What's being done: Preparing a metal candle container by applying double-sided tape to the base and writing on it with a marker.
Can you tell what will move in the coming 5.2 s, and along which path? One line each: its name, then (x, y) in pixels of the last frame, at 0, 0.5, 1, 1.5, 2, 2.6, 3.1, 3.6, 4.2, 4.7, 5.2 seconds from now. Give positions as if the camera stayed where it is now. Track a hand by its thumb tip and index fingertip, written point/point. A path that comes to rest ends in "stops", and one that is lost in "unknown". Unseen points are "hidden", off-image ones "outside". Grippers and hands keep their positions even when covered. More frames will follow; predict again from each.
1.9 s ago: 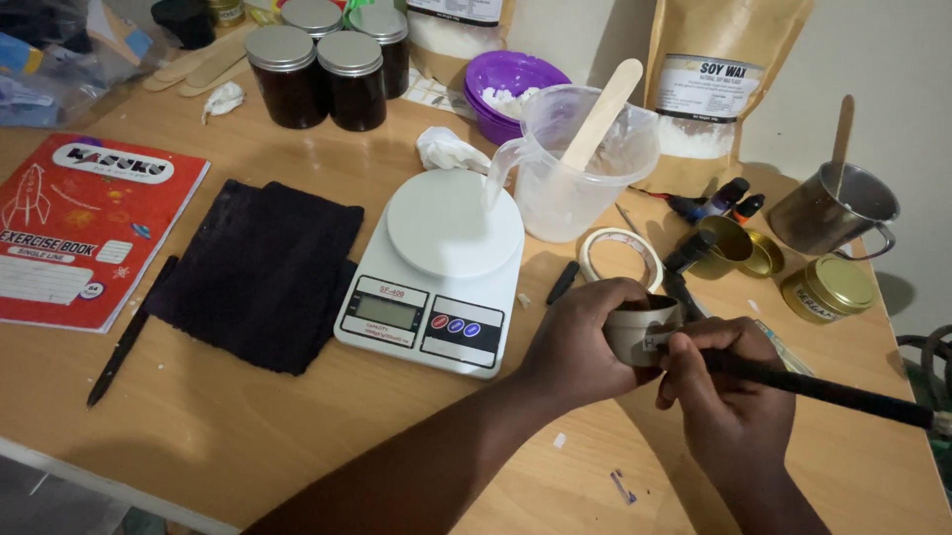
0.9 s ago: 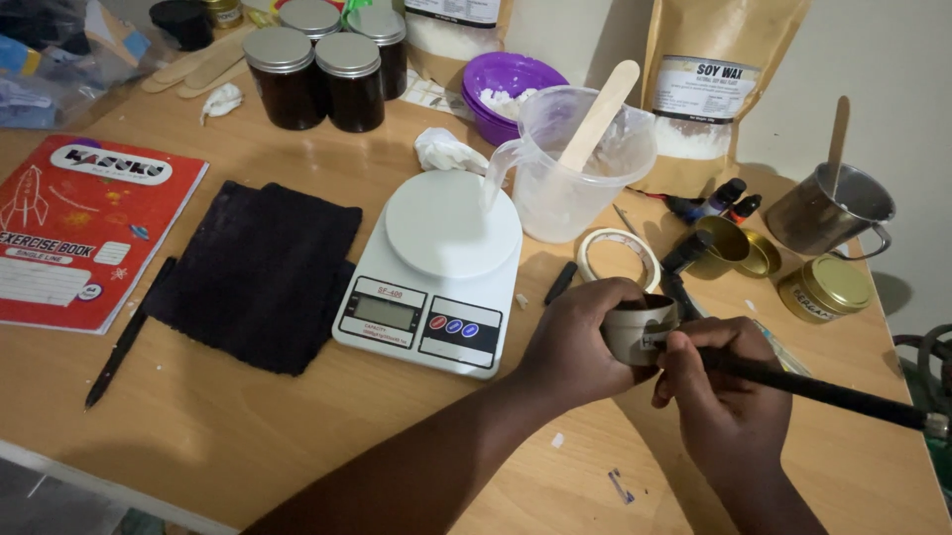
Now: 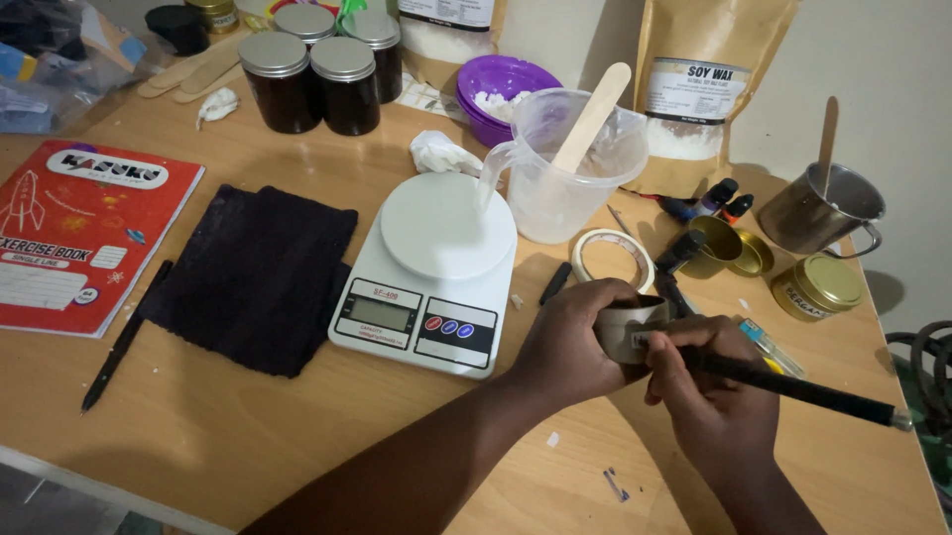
long black marker pen: (778, 383) (779, 381) (788, 370) (789, 372) (790, 371) (798, 368) (799, 386) (794, 385) (794, 381) stops
right hand: (658, 339)/(659, 352) (660, 338)/(660, 347) (670, 331)/(671, 350) (667, 335)/(668, 351) (668, 337)/(670, 354) (676, 334)/(680, 355) (676, 337)/(679, 355) (672, 337)/(674, 352) stops

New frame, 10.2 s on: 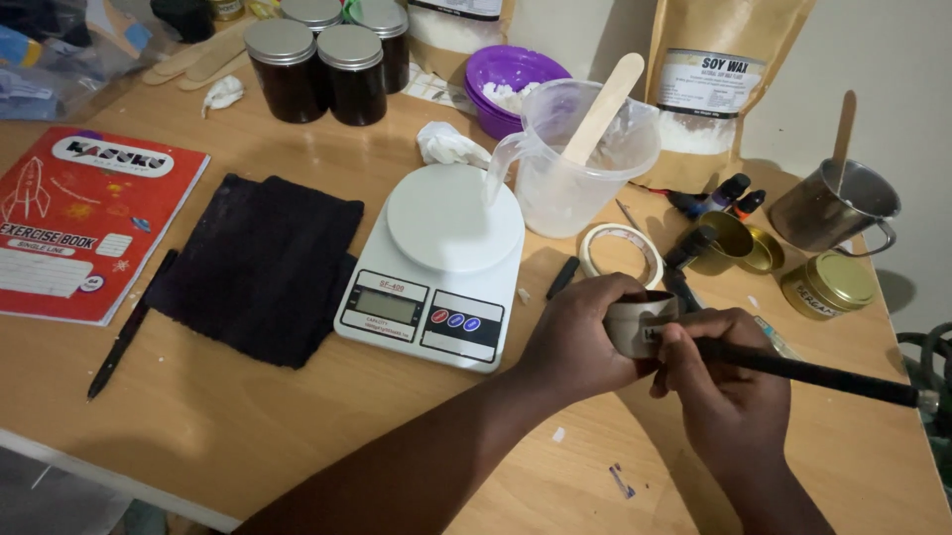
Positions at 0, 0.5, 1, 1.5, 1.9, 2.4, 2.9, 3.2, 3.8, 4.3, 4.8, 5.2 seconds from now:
long black marker pen: (800, 372) (800, 369) (799, 369) (804, 370) (818, 379) (819, 381) (813, 382) (811, 382) (810, 380) stops
right hand: (673, 332)/(675, 347) (672, 333)/(676, 349) (672, 333)/(675, 349) (680, 331)/(679, 348) (704, 331)/(702, 349) (701, 333)/(703, 355) (690, 332)/(690, 351) stops

